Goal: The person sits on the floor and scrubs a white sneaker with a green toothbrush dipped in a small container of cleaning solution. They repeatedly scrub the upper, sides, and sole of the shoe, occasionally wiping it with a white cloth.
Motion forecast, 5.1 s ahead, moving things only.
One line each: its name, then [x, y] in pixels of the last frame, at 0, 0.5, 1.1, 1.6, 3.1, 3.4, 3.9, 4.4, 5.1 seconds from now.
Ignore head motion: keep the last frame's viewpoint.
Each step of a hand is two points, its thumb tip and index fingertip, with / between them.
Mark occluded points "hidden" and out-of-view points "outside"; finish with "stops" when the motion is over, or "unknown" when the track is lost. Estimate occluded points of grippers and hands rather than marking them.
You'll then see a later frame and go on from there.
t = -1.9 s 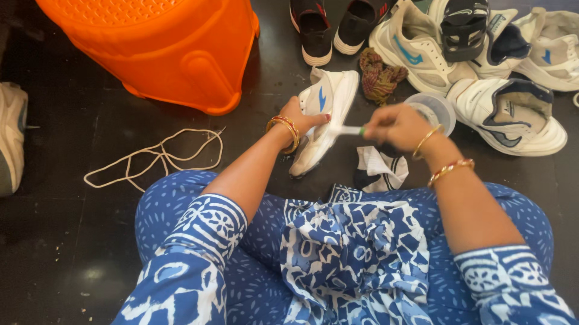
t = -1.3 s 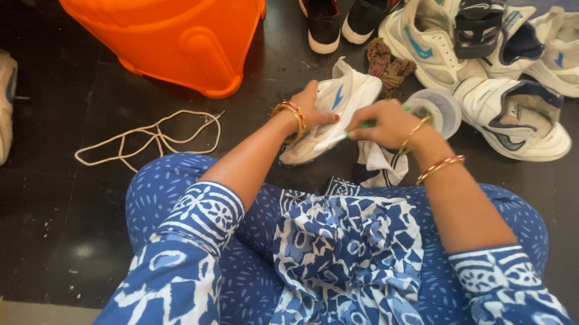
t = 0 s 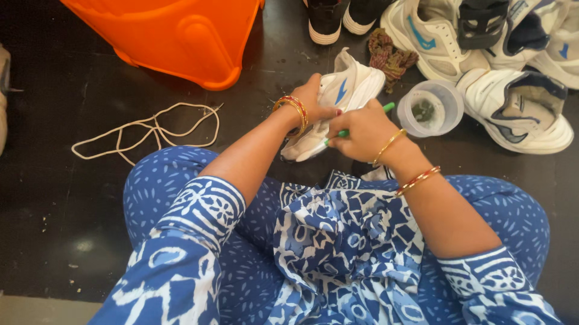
green and white toothbrush: [348, 132] [365, 123] [376, 115] [371, 120] [376, 108] [385, 105] [379, 108] [352, 114] [393, 99]
left hand: [338, 116]/[320, 88] [338, 117]/[319, 87] [339, 120]/[320, 89] [338, 120]/[318, 90] [329, 95]/[324, 97] [328, 94]/[325, 99] [322, 91]/[317, 97] stops
right hand: [337, 146]/[337, 142] [350, 137]/[352, 129] [369, 124]/[370, 119] [356, 132]/[359, 122] [369, 116]/[372, 110] [372, 110]/[377, 106] [366, 115]/[371, 111] [341, 121]/[343, 117] [377, 105]/[383, 101]

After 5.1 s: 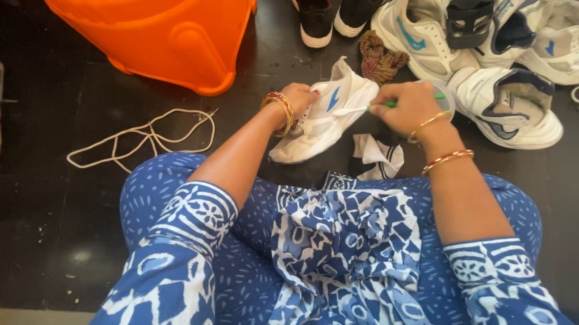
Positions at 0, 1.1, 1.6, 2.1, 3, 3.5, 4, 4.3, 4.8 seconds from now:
white sneaker with blue logo: [327, 114] [323, 115] [323, 115] [319, 112] [314, 99] [314, 109] stops
green and white toothbrush: [386, 104] [340, 123] [372, 111] [384, 105] [472, 104] [380, 99] [362, 113] [381, 107] [356, 116]
left hand: [316, 96]/[312, 107] [320, 98]/[317, 107] [315, 97]/[309, 106] [310, 92]/[303, 102] [323, 128]/[294, 67] [305, 138]/[310, 75] stops
right hand: [371, 109]/[377, 106] [331, 133]/[331, 129] [362, 117]/[364, 113] [366, 110]/[371, 104] [467, 103]/[471, 103] [367, 106]/[366, 99] [354, 119]/[356, 115] [372, 112]/[373, 108] [347, 121]/[350, 118]

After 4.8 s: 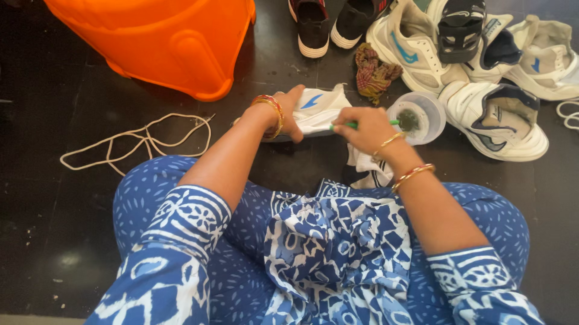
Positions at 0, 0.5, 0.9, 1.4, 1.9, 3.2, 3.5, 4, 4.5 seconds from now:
green and white toothbrush: [346, 125] [371, 117] [378, 118] [382, 117] [345, 131] [342, 134] [356, 127] [342, 133] [363, 122]
left hand: [298, 144]/[301, 85] [296, 140]/[296, 80] [295, 138]/[293, 80] [295, 138]/[292, 81] [296, 139]/[292, 80] [295, 139]/[291, 83] stops
right hand: [338, 130]/[341, 128] [358, 116]/[364, 113] [362, 114]/[371, 114] [372, 116]/[378, 117] [343, 126]/[348, 124] [332, 133]/[340, 131] [344, 127]/[351, 125] [331, 132]/[337, 130] [354, 118]/[358, 120]

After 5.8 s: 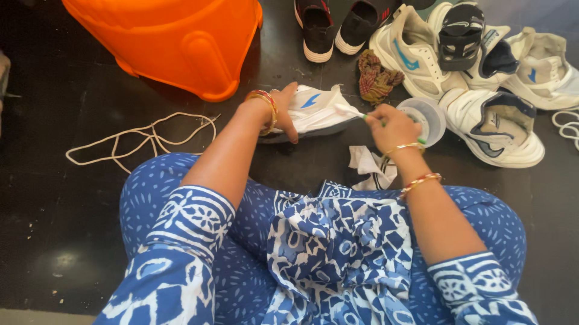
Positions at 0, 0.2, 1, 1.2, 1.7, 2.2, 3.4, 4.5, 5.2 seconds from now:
green and white toothbrush: [377, 123] [333, 135] [328, 136] [350, 136] [362, 131] [439, 121] [362, 119] [350, 124] [327, 137]
left hand: [293, 144]/[293, 85] [293, 137]/[292, 88] [295, 138]/[293, 89] [295, 138]/[292, 91] [296, 140]/[293, 94] [311, 100]/[285, 80] [296, 101]/[300, 99] [296, 100]/[301, 101] [298, 93]/[297, 97]
right hand: [363, 120]/[368, 120] [327, 135]/[332, 133] [325, 135]/[329, 138] [342, 135]/[345, 139] [354, 132]/[359, 134] [431, 121]/[437, 124] [351, 119]/[353, 116] [335, 122]/[338, 119] [317, 140]/[320, 136]

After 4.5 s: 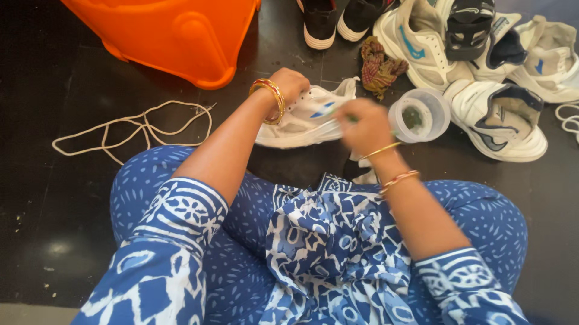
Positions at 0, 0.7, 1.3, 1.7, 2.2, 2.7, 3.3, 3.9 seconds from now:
white sneaker with blue logo: [305, 116] [307, 113] [309, 115] [308, 114] [309, 114] [312, 116] [298, 121] [299, 105]
green and white toothbrush: [353, 119] [329, 132] [348, 120] [327, 131] [339, 128] [347, 129] [439, 103] [437, 123]
left hand: [297, 93]/[301, 94] [299, 86]/[298, 89] [309, 86]/[303, 94] [304, 90]/[302, 98] [303, 90]/[299, 98] [305, 95]/[299, 102] [310, 104]/[304, 112] [350, 108]/[337, 104]
right hand: [338, 116]/[341, 113] [319, 135]/[322, 131] [340, 127]/[341, 123] [309, 130]/[312, 128] [323, 128]/[327, 126] [335, 131]/[338, 125] [438, 107]/[444, 104] [446, 134]/[443, 128]

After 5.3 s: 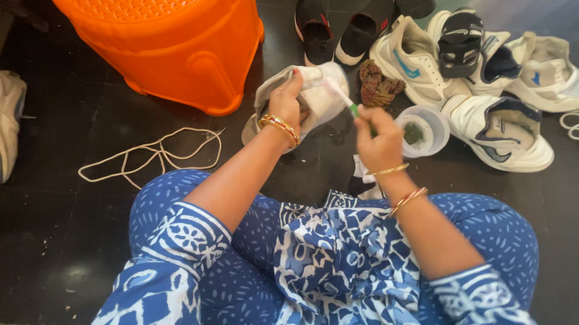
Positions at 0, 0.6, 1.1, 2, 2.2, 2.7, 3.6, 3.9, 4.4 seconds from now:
white sneaker with blue logo: [299, 104] [305, 110] [301, 105] [301, 108] [308, 118] [303, 107] [303, 109] [296, 104] [340, 105]
green and white toothbrush: [355, 110] [344, 114] [336, 126] [336, 124] [339, 108] [338, 118] [350, 111] [340, 90] [456, 93]
left hand: [293, 70]/[308, 74] [300, 70]/[315, 88] [287, 71]/[303, 74] [296, 79]/[309, 82] [311, 88]/[321, 91] [287, 76]/[302, 79] [288, 69]/[297, 86] [284, 74]/[287, 76] [334, 108]/[341, 94]
right hand: [350, 124]/[352, 119] [349, 121]/[351, 115] [345, 131]/[345, 126] [344, 128]/[343, 122] [342, 121]/[344, 119] [345, 124]/[344, 121] [356, 123]/[355, 114] [346, 105]/[344, 90] [447, 80]/[454, 87]

